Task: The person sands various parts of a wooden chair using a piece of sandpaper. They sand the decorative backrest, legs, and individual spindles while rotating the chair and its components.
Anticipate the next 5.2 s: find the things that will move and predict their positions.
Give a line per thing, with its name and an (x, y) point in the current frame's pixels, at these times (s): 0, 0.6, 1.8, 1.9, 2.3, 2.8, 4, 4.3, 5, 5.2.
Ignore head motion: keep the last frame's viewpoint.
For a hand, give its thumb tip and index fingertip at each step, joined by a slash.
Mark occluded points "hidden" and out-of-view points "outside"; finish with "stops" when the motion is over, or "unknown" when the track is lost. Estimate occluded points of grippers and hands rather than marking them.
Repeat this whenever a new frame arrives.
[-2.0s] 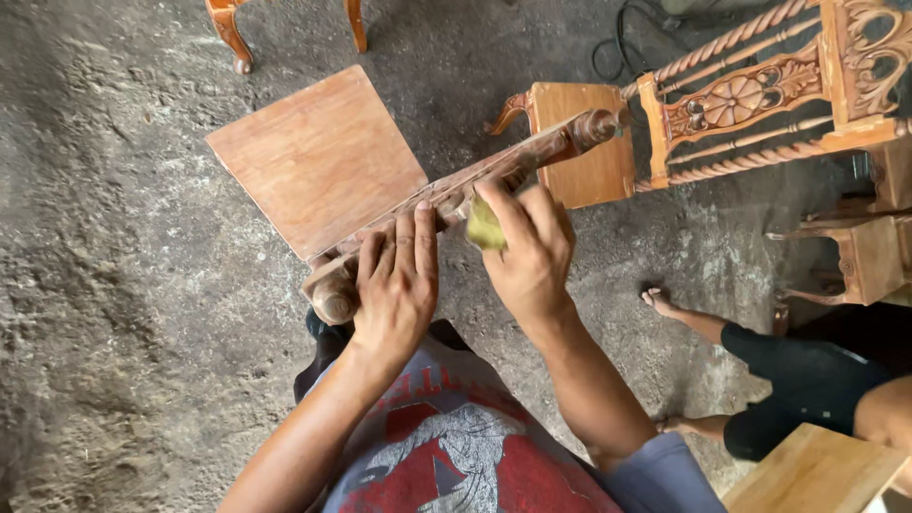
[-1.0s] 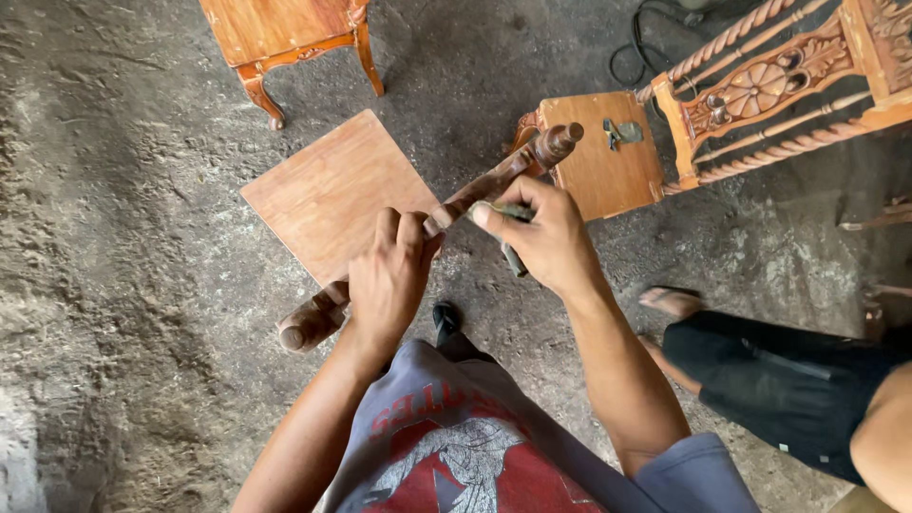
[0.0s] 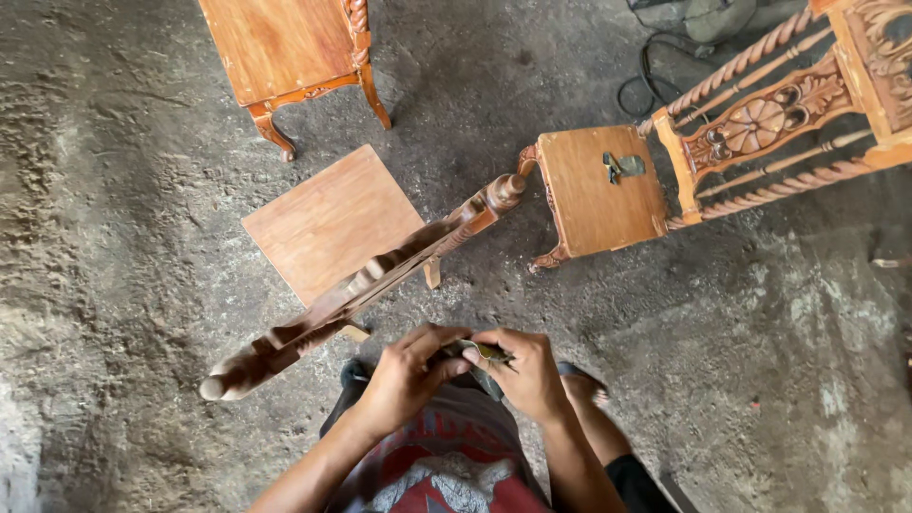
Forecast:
folded yellow-green sandpaper: (482, 351) (485, 361) (471, 182) (458, 276) (483, 252) (495, 249) (394, 238) (397, 228) (449, 202) (442, 213)
left hand: (466, 369)/(463, 322) (449, 339)/(447, 332) (414, 256)/(376, 261) (416, 244)/(376, 254) (417, 258)/(383, 258) (414, 258)/(379, 261) (398, 256)/(361, 269) (398, 261)/(365, 272) (401, 261)/(361, 272) (398, 256)/(360, 266)
right hand: (471, 353)/(474, 340) (493, 386)/(483, 342) (483, 221)/(477, 185) (486, 263)/(459, 234) (505, 250)/(482, 227) (500, 269)/(487, 241) (412, 250)/(388, 217) (417, 252)/(396, 220) (482, 237)/(462, 210) (454, 236)/(426, 205)

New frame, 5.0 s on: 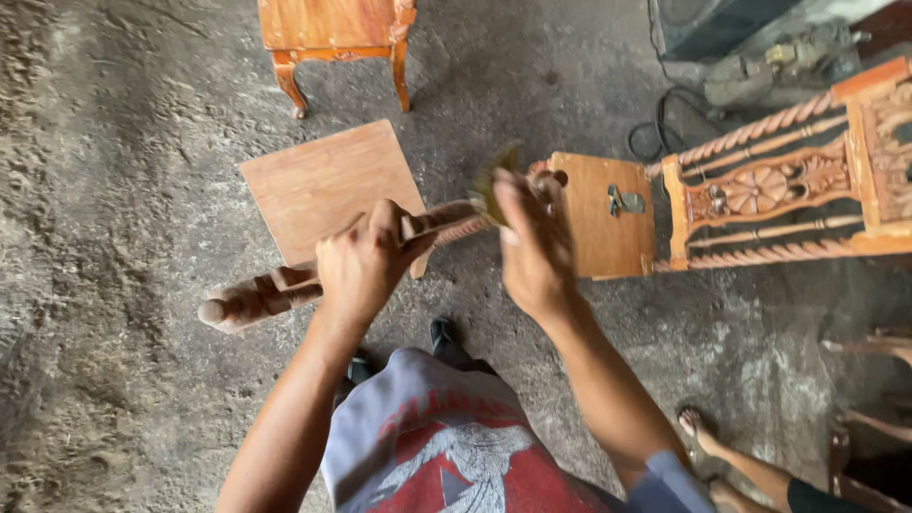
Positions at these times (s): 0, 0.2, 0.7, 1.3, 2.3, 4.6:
folded yellow-green sandpaper: (497, 185) (484, 196) (503, 162) (506, 260) (429, 208) (466, 202)
left hand: (433, 233)/(392, 235) (431, 227)/(392, 228) (431, 231)/(399, 232) (439, 236)/(402, 230) (427, 246)/(393, 225) (417, 236)/(373, 240)
right hand: (518, 229)/(512, 195) (487, 222)/(472, 183) (504, 208)/(496, 183) (530, 289)/(517, 260) (426, 236)/(433, 178) (457, 224)/(458, 181)

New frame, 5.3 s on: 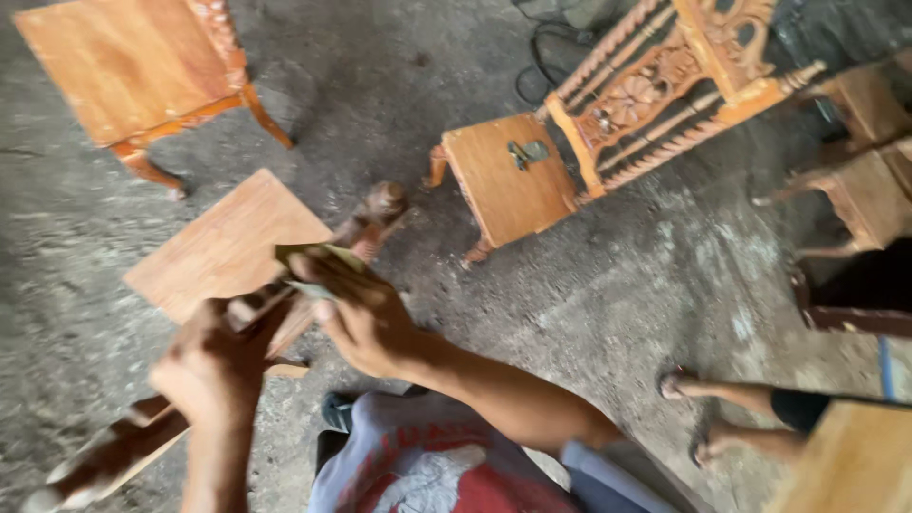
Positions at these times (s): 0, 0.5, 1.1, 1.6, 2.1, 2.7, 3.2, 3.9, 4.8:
folded yellow-green sandpaper: (316, 268) (312, 260) (307, 251) (307, 226) (345, 282) (408, 336) (384, 387) (163, 439) (157, 439)
right hand: (315, 297)/(293, 253) (359, 311)/(348, 274) (305, 273)/(281, 249) (332, 260)/(309, 221) (350, 301)/(330, 268) (426, 331)/(448, 334) (405, 402)/(369, 394) (149, 462)/(141, 452) (158, 470)/(194, 488)

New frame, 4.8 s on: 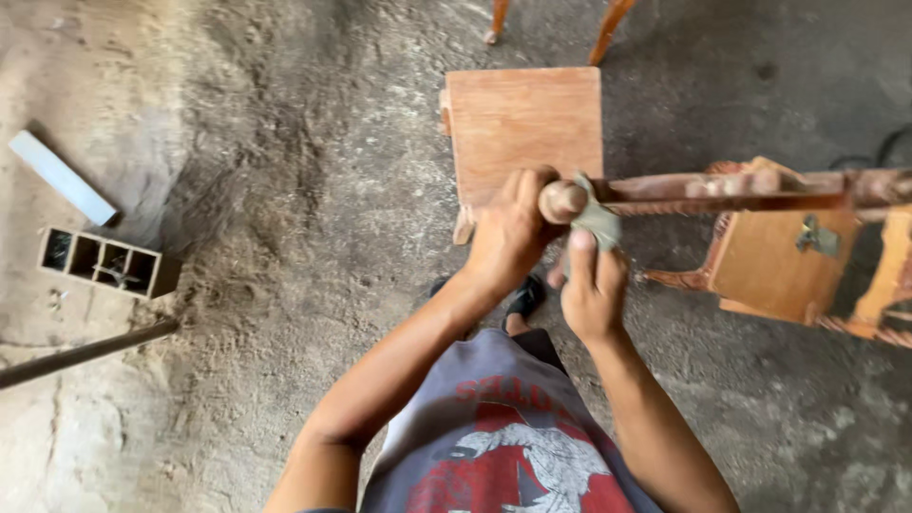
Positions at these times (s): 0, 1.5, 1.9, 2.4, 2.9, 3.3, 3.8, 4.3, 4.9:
folded yellow-green sandpaper: (596, 218) (712, 266) (658, 286) (698, 269) (663, 282) (603, 201) (590, 205) (557, 206) (564, 208)
left hand: (569, 218)/(552, 175) (567, 227)/(551, 168) (595, 292)/(598, 272) (664, 287)/(660, 272) (639, 286)/(635, 272) (539, 152)/(537, 139) (561, 178)/(582, 177) (533, 169)/(547, 177) (550, 158)/(566, 174)
right hand: (587, 240)/(569, 271) (713, 287)/(715, 266) (687, 295)/(683, 281) (687, 285)/(702, 257) (653, 294)/(652, 265) (608, 217)/(621, 177) (587, 231)/(619, 191) (578, 225)/(646, 230) (527, 197)/(576, 213)

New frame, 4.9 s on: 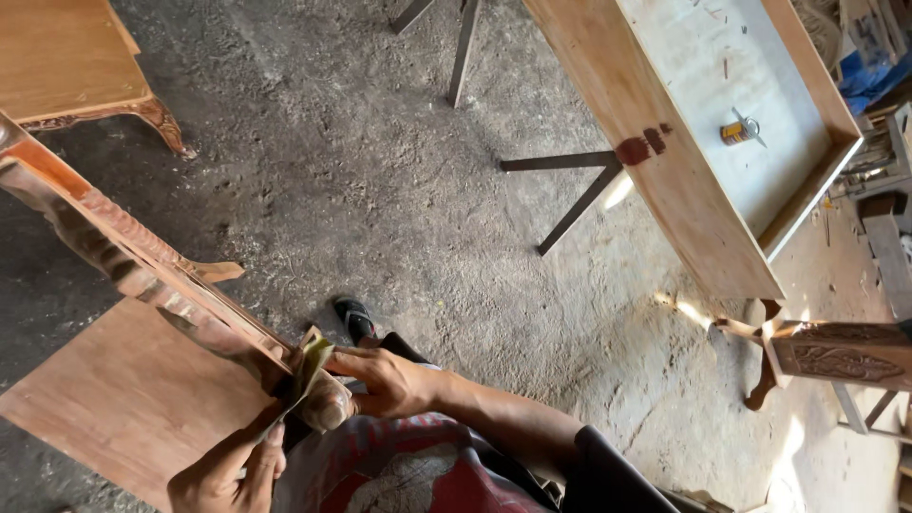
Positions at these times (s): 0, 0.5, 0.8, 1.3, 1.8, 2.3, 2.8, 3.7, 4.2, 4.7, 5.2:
folded yellow-green sandpaper: (306, 368) (315, 355) (310, 365) (312, 359) (322, 361) (311, 365) (306, 383) (300, 383) (313, 365) (322, 364) (387, 343)
left hand: (281, 422)/(279, 396) (287, 421)/(290, 392) (286, 418)/(286, 396) (293, 415)/(293, 397) (296, 427)/(301, 420) (295, 415)/(299, 407) (285, 414)/(279, 396) (357, 374)/(274, 379) (333, 374)/(250, 376) (329, 374)/(244, 374) (350, 448)/(285, 422)
right hand: (335, 408)/(307, 359) (341, 418)/(314, 356) (341, 427)/(317, 362) (339, 425)/(320, 359) (335, 421)/(320, 361) (332, 420)/(319, 363) (363, 397)/(311, 337) (330, 366)/(311, 391) (332, 356)/(310, 360) (355, 369)/(322, 372) (399, 321)/(397, 326)

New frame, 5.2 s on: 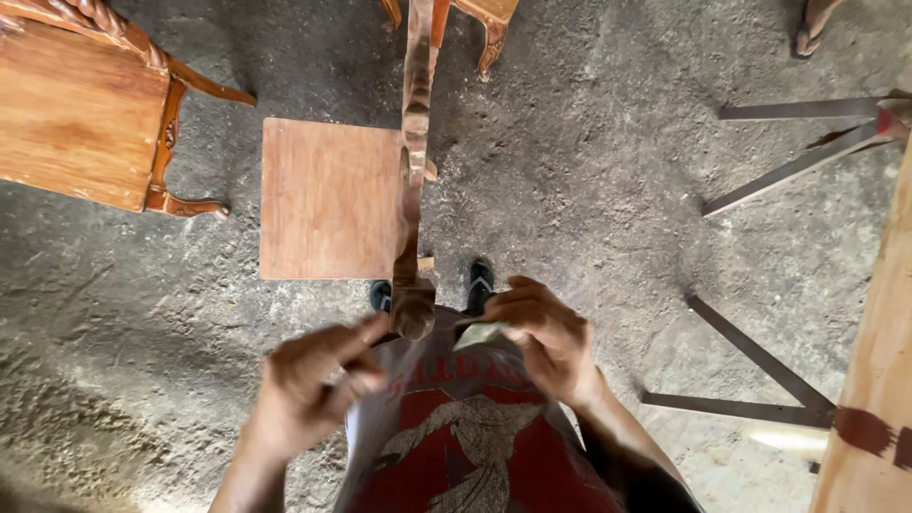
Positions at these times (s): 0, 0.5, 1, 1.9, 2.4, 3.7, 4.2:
folded yellow-green sandpaper: (480, 332) (482, 376) (406, 319) (445, 284) (452, 317) (449, 314) (450, 328)
left hand: (385, 369)/(372, 306) (446, 399)/(443, 376) (392, 282)/(404, 249) (487, 219)/(443, 216) stops
right hand: (504, 328)/(500, 330) (525, 408)/(520, 371) (421, 402)/(444, 349) (420, 339)/(461, 288) (412, 354)/(461, 313) (415, 359)/(464, 318) (406, 365)/(459, 322)

